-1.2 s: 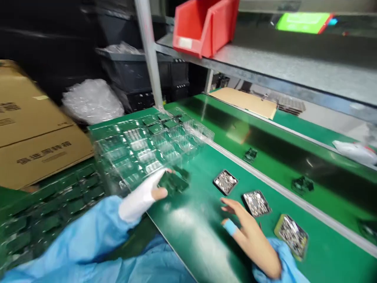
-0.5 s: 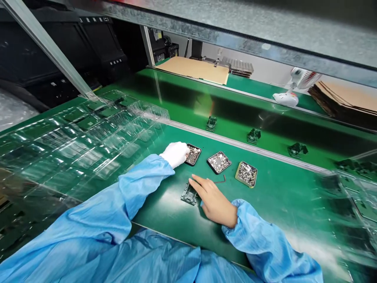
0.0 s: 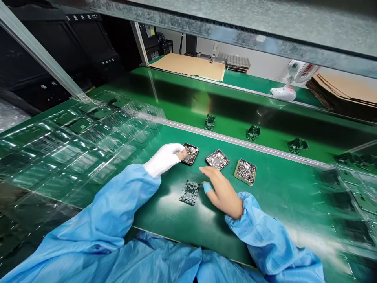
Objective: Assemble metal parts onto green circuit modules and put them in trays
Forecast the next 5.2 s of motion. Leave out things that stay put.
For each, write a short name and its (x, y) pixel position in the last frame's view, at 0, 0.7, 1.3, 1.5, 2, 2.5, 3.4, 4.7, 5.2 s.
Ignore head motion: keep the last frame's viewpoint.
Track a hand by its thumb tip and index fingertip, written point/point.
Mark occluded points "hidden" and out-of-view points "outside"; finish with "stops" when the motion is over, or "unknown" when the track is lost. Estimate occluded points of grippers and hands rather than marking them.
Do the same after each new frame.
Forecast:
left hand: (186, 153)/(185, 157) (188, 198)/(189, 175) (188, 197)/(191, 184) (190, 199)/(191, 185) (186, 190)/(192, 181) (187, 187)/(191, 181) (186, 193)/(186, 173) (188, 192)/(189, 193) (181, 181)/(182, 180)
right hand: (206, 184)/(197, 172) (203, 174)/(203, 177) (193, 189)/(191, 193) (193, 189)/(191, 192) (193, 187)/(192, 190) (194, 188)/(191, 191) (222, 160)/(217, 161) (192, 194)/(195, 196) (224, 160)/(222, 162)

